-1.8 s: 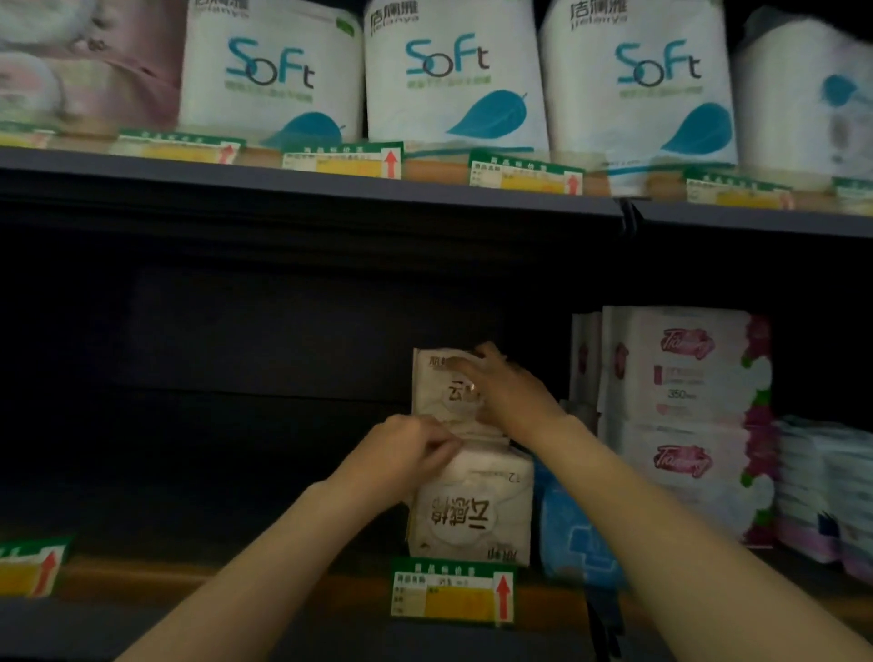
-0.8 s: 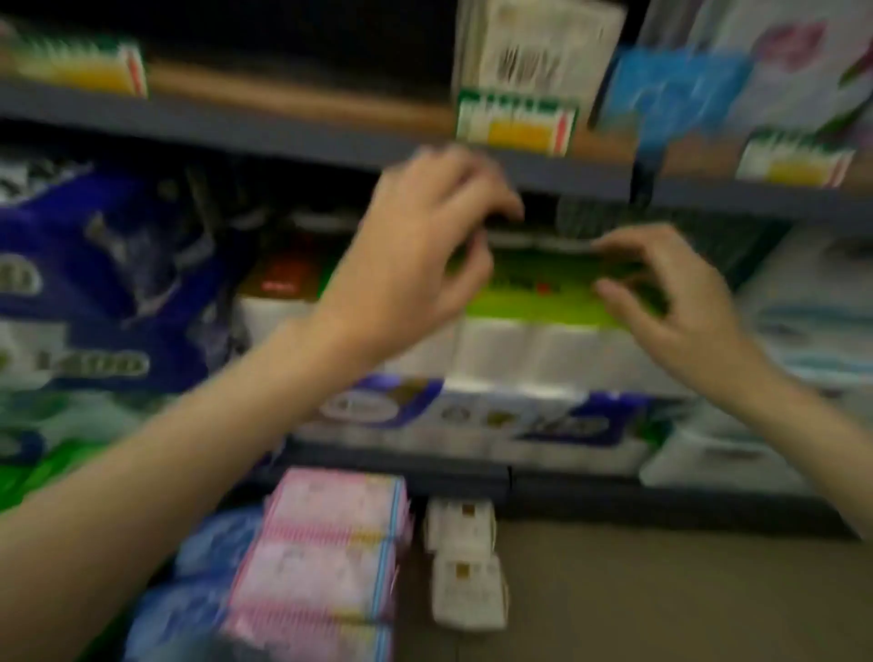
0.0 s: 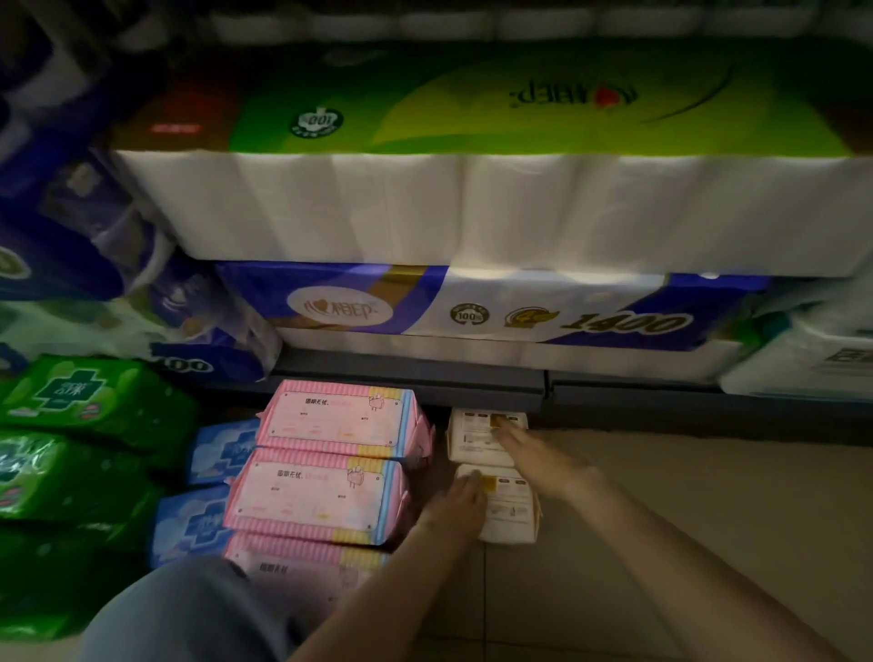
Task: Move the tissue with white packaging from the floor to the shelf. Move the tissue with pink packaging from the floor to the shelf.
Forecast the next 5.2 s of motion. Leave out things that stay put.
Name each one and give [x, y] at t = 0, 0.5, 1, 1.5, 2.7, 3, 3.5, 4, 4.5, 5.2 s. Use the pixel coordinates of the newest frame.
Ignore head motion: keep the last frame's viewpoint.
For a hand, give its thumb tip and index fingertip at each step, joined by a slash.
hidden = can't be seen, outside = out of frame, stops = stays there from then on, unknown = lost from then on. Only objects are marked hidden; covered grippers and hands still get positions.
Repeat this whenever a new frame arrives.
white tissue pack: [499, 505] [495, 527] [510, 548] hidden hidden hidden hidden hidden hidden hidden
white tissue pack: [487, 437] [485, 437] [596, 481] hidden hidden hidden hidden hidden hidden hidden
pink tissue pack: [344, 420] [344, 420] [344, 420] hidden hidden hidden hidden hidden [347, 417] [375, 417]
left hand: [460, 525]/[484, 473] [465, 540]/[479, 483] [502, 541]/[533, 462] unknown
right hand: [499, 444]/[489, 417] [484, 458]/[474, 421] [586, 473]/[573, 419] unknown

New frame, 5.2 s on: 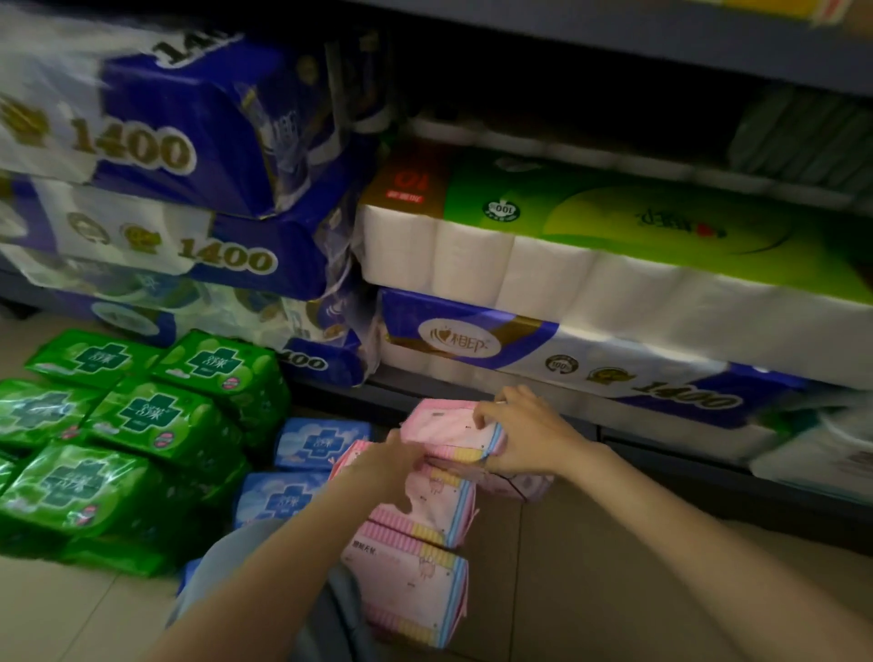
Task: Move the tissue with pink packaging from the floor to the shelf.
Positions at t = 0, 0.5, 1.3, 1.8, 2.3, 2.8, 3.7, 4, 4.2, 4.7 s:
pink tissue pack: [450, 437] [598, 151] outside outside outside outside hidden hidden hidden outside
pink tissue pack: [416, 502] [416, 502] [416, 502] [416, 502] [416, 502] [416, 502] [416, 502] [395, 467] [430, 464] [538, 279]
pink tissue pack: [406, 583] [406, 583] [406, 583] [406, 583] [406, 583] [406, 583] [406, 583] [408, 576] [414, 558] [395, 419]
left hand: [405, 503]/[421, 452] [493, 141]/[469, 74] outside outside outside outside [371, 521]/[394, 487] [353, 601]/[402, 504] [360, 592]/[406, 501] [339, 383]/[402, 324]
right hand: [471, 459]/[474, 419] [738, 106]/outside outside outside outside outside [414, 515]/[412, 468] [423, 498]/[418, 458] [451, 475]/[457, 435] [579, 294]/[588, 214]

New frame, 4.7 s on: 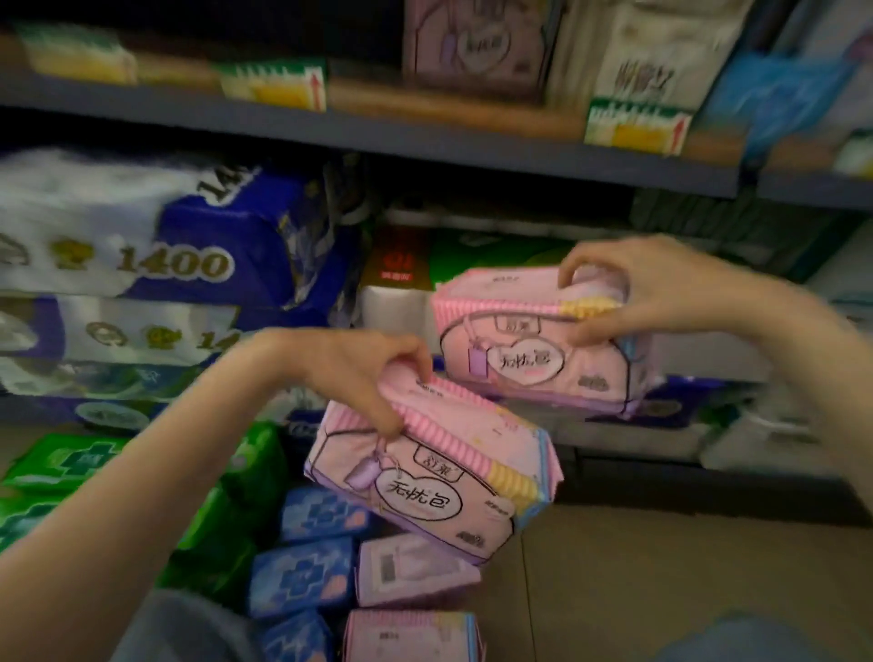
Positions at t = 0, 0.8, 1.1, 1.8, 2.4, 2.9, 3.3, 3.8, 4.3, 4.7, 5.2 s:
pink tissue pack: [539, 341] outside outside outside hidden hidden hidden hidden hidden hidden hidden
pink tissue pack: [434, 461] outside outside [496, 37] [503, 40] hidden hidden hidden hidden hidden hidden
pink tissue pack: [454, 492] [454, 492] [454, 492] [454, 492] [454, 492] [454, 492] [454, 492] [454, 492] [452, 501] [453, 503] [464, 545]
pink tissue pack: [416, 568] [416, 568] [416, 568] [416, 568] [416, 568] [416, 568] [399, 564] [399, 545] [361, 551] [357, 554] [359, 581]
left hand: [394, 437]/[432, 383] outside outside [505, 62]/outside [504, 53]/outside [378, 535]/[391, 507] [374, 525]/[384, 498] [393, 565]/[402, 483] [351, 568]/[369, 494] [345, 569]/[369, 498] [346, 584]/[380, 520]
right hand: [560, 345]/[555, 289] outside outside [627, 15]/outside [653, 61]/outside [463, 547]/[442, 506] [432, 593]/[414, 533] [427, 564]/[413, 495] [447, 528]/[434, 488] [452, 532]/[440, 496] [460, 566]/[450, 517]

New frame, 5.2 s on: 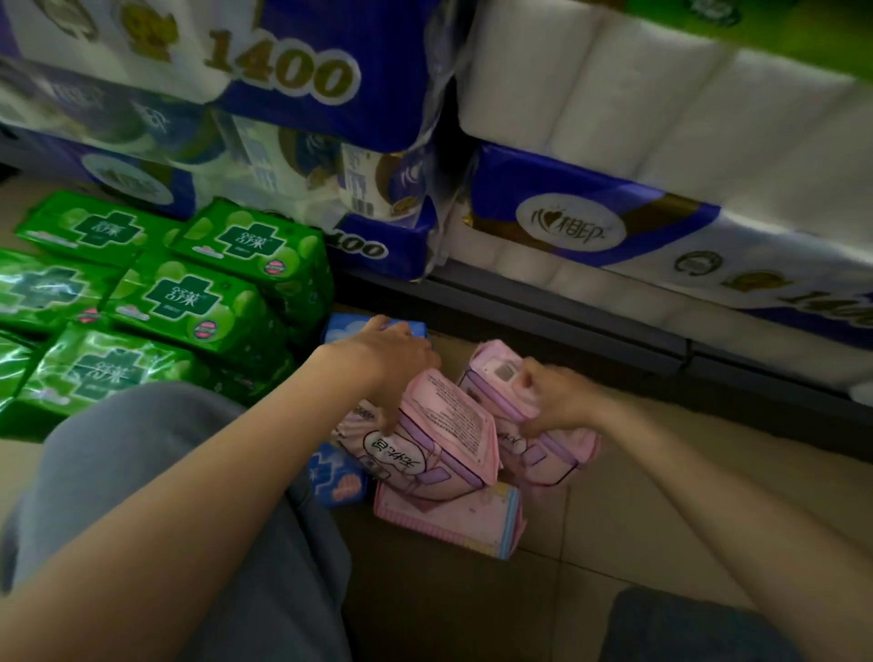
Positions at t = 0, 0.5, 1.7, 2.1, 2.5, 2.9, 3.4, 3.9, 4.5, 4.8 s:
pink tissue pack: [527, 414] [871, 150] hidden hidden hidden hidden hidden hidden hidden hidden
pink tissue pack: [416, 437] [602, 329] hidden hidden hidden hidden hidden hidden hidden hidden
left hand: [394, 428]/[438, 368] [538, 329]/[649, 190] unknown
right hand: [519, 434]/[516, 381] [800, 215]/[811, 63] unknown

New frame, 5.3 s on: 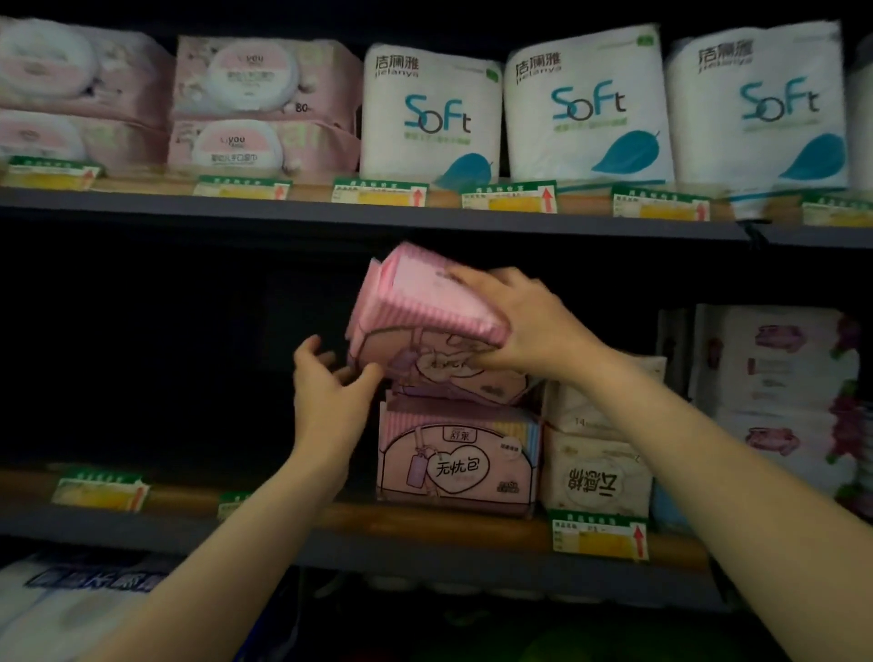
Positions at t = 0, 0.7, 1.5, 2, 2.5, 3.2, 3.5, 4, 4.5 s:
pink tissue pack: [439, 328] [456, 363] [456, 375] [456, 375] [456, 375] [456, 375] hidden hidden hidden
pink tissue pack: hidden hidden hidden outside outside outside [444, 366] [445, 404] hidden
left hand: [388, 361]/[329, 325] [481, 367]/[498, 307] [485, 437]/[494, 389] outside outside outside/[361, 578] [369, 427]/[339, 339] [369, 524]/[378, 464] outside
right hand: [466, 359]/[449, 261] [552, 409]/[544, 341] [548, 401]/[568, 333] outside outside outside/[476, 625] [463, 415]/[456, 327] [477, 454]/[449, 407] outside

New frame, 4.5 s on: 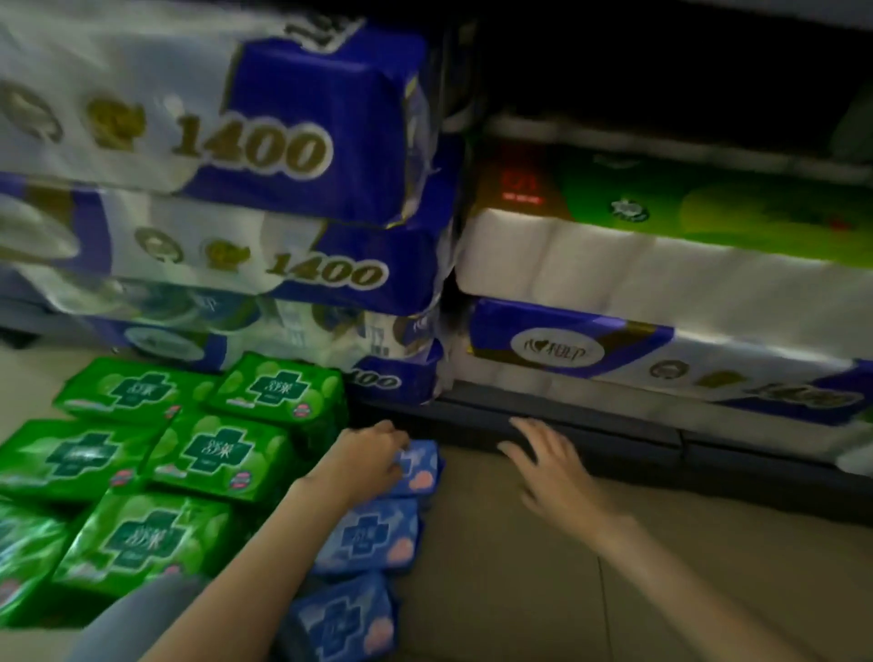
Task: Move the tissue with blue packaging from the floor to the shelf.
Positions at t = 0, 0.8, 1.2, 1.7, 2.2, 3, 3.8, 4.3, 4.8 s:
blue tissue pack: [402, 467] [448, 483] [474, 465] [520, 471] [553, 468] hidden outside outside outside
blue tissue pack: [366, 535] [366, 535] [366, 535] [382, 552] [393, 533] hidden hidden outside outside
left hand: [403, 460]/[412, 436] [390, 455]/[398, 425] [463, 461]/[448, 404] [394, 546]/[405, 473] [386, 543]/[416, 482] unknown
right hand: [520, 494]/[498, 437] [466, 501]/[469, 463] [527, 463]/[510, 420] [529, 515]/[503, 424] [560, 520]/[543, 418] unknown

